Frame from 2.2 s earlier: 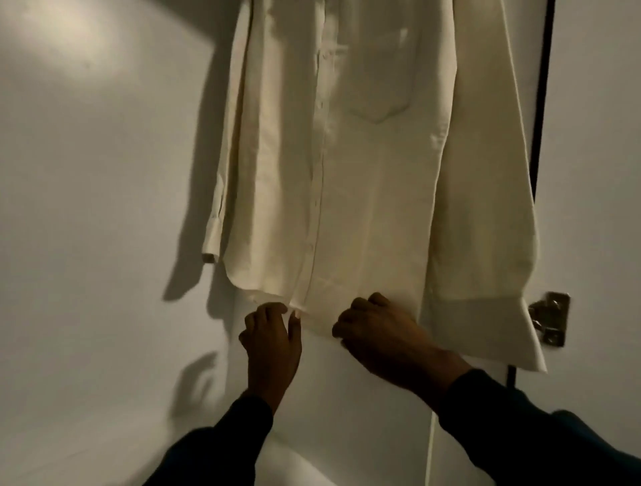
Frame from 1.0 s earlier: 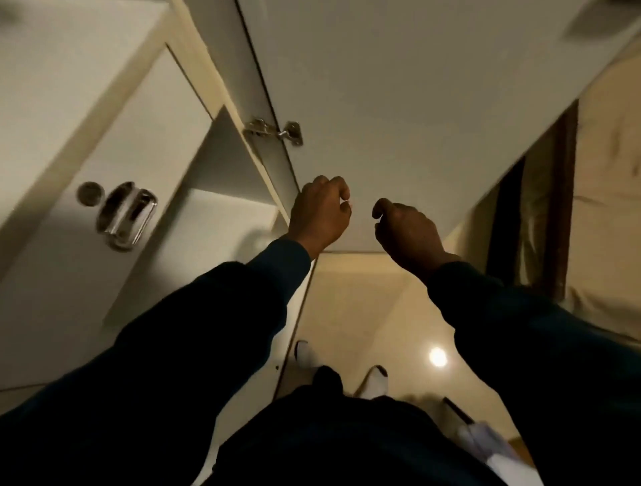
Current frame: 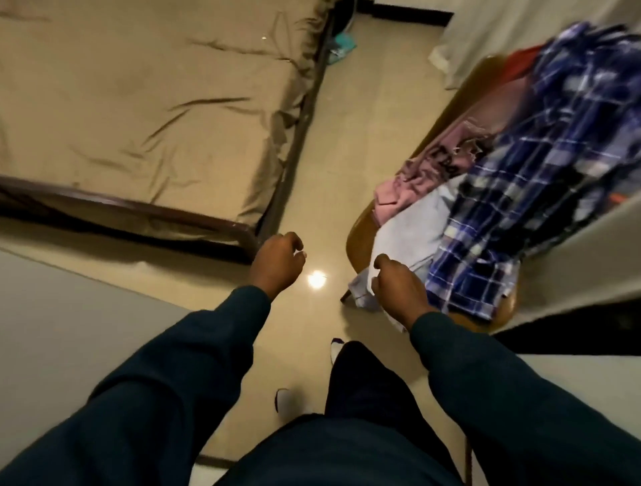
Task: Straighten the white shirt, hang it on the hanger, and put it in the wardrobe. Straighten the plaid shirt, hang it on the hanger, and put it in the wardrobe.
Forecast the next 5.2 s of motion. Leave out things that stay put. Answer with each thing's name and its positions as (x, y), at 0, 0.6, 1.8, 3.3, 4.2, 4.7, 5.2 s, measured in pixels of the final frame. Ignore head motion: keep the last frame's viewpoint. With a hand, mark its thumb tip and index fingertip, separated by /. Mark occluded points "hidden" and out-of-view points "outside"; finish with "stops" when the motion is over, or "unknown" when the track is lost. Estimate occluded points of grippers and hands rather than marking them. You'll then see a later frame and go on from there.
blue plaid shirt: (546, 165) (546, 165) (534, 161) outside (612, 38) outside outside
left hand: (302, 251)/(298, 247) (429, 180)/(426, 178) (600, 47)/(611, 44) outside outside outside outside
right hand: (381, 277)/(380, 270) (484, 222)/(481, 220) (610, 65)/outside outside outside outside outside

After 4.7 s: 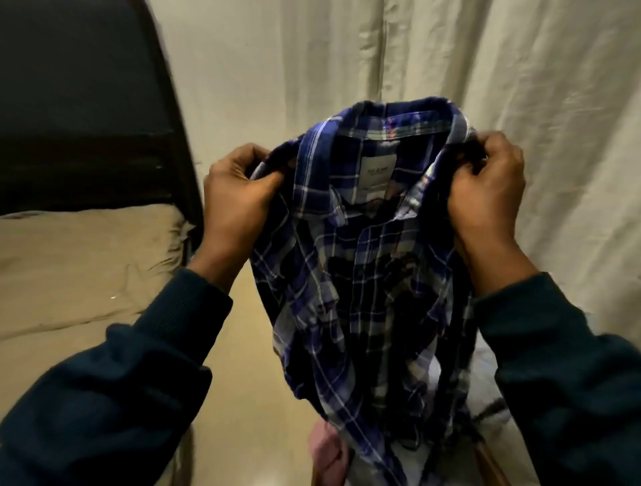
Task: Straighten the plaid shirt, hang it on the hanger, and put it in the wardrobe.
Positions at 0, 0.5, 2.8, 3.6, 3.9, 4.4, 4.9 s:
blue plaid shirt: (369, 291) (191, 309) outside outside (4, 481) outside (10, 462)
left hand: (290, 166)/(287, 170) (93, 259)/(89, 265) outside outside outside (81, 411)/(76, 423) (88, 379)/(82, 388)
right hand: (469, 157)/(466, 144) (234, 203)/(236, 190) outside outside (5, 463)/outside (82, 387)/(83, 379) (82, 325)/(85, 326)

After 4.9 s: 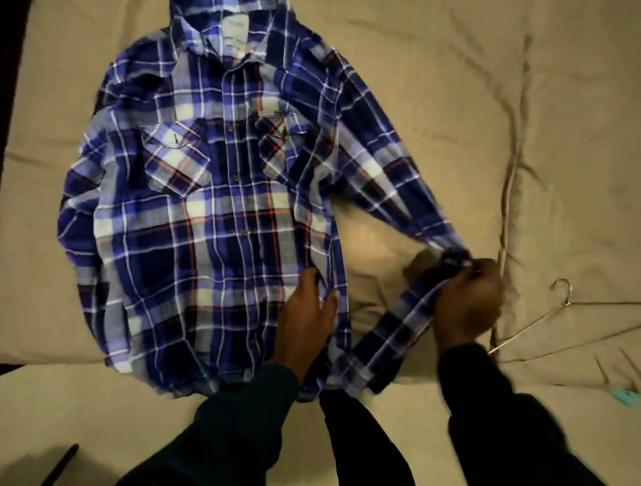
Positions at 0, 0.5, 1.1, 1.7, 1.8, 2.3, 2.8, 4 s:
blue plaid shirt: (230, 205) (242, 214) (237, 233) (235, 237) (231, 240) (228, 236) (231, 211) (269, 203)
left hand: (338, 290)/(326, 280) (327, 311)/(319, 306) (269, 340)/(269, 329) (139, 352)/(129, 354) (124, 355)/(122, 358) (112, 304)/(105, 310) (71, 235)/(76, 229) outside
right hand: (478, 264)/(476, 264) (358, 332)/(362, 329) (301, 354)/(300, 357) (144, 346)/(162, 346) (140, 345)/(154, 348) (106, 319)/(102, 328) (174, 252)/(169, 259) (345, 29)/(352, 17)

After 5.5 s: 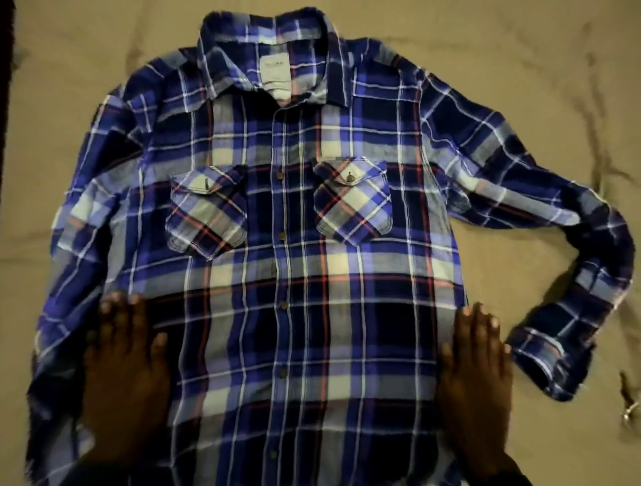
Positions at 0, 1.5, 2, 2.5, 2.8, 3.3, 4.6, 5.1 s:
blue plaid shirt: (285, 281) hidden (282, 264) (282, 264) (282, 264) (282, 264) (282, 264) (298, 258)
metal wire hanger: (631, 409) (631, 409) (631, 409) (631, 409) (631, 409) outside (465, 105) (377, 53)

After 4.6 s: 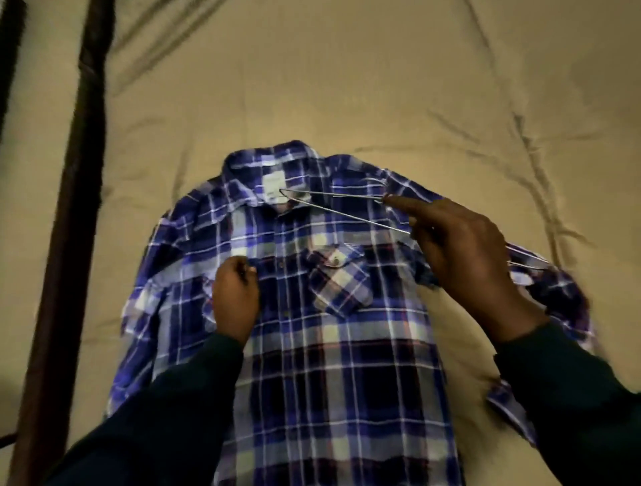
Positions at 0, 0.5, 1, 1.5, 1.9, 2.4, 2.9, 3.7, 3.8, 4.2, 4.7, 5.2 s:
blue plaid shirt: (301, 331) (304, 325) (298, 306) (292, 308) (285, 306) (289, 292) (288, 293) (286, 291) (288, 298) (290, 295) (286, 293) (276, 280)
metal wire hanger: (406, 215) (340, 181) (288, 154) (299, 160) (256, 175) (260, 192) (241, 189) (237, 192) (248, 193) (246, 195) (243, 191) (255, 173)
left hand: (248, 268)/(251, 267) (227, 209)/(224, 215) (237, 188)/(229, 186) (228, 176)/(221, 177) (244, 167)/(242, 130) (292, 179)/(295, 168) (273, 167)/(273, 163) (264, 179)/(267, 169) (268, 171)/(275, 158) (232, 210)/(223, 201) (245, 223)/(232, 202) (246, 218)/(227, 201)
right hand: (421, 227)/(394, 196) (351, 177)/(325, 155) (297, 136)/(273, 126) (319, 130)/(288, 131) (258, 162)/(242, 162) (297, 191)/(310, 202) (315, 195)/(331, 183) (298, 183)/(301, 177) (277, 198)/(283, 191) (303, 184)/(296, 177) (276, 177)/(272, 174) (290, 141)/(298, 138)

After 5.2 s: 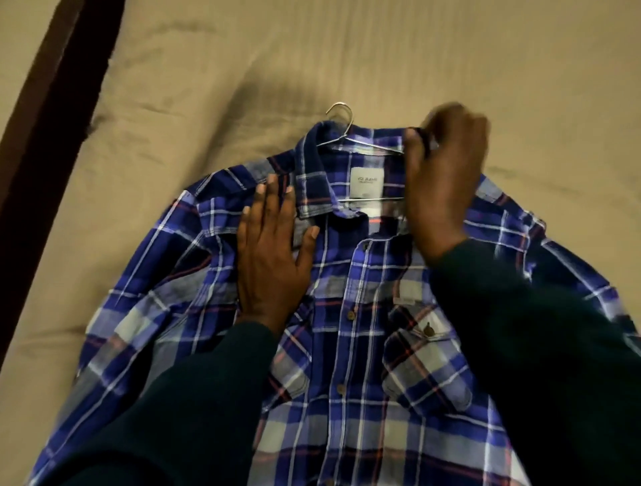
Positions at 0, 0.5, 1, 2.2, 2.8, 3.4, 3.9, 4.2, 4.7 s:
blue plaid shirt: (343, 346) (352, 348) (346, 348) (341, 343) (342, 337) (345, 401) hidden hidden hidden
metal wire hanger: (346, 162) (346, 162) (346, 162) (346, 162) (342, 158) (377, 163) hidden hidden hidden
left hand: (308, 225)/(286, 189) (353, 202)/(354, 196) (355, 189)/(355, 192) (344, 201)/(343, 194) (341, 209)/(337, 208) (345, 235)/(344, 214) unknown
right hand: (419, 130)/(433, 128) (382, 214)/(381, 208) (359, 205)/(364, 208) (367, 195)/(366, 193) (338, 135)/(359, 120) (381, 104)/(376, 112) unknown

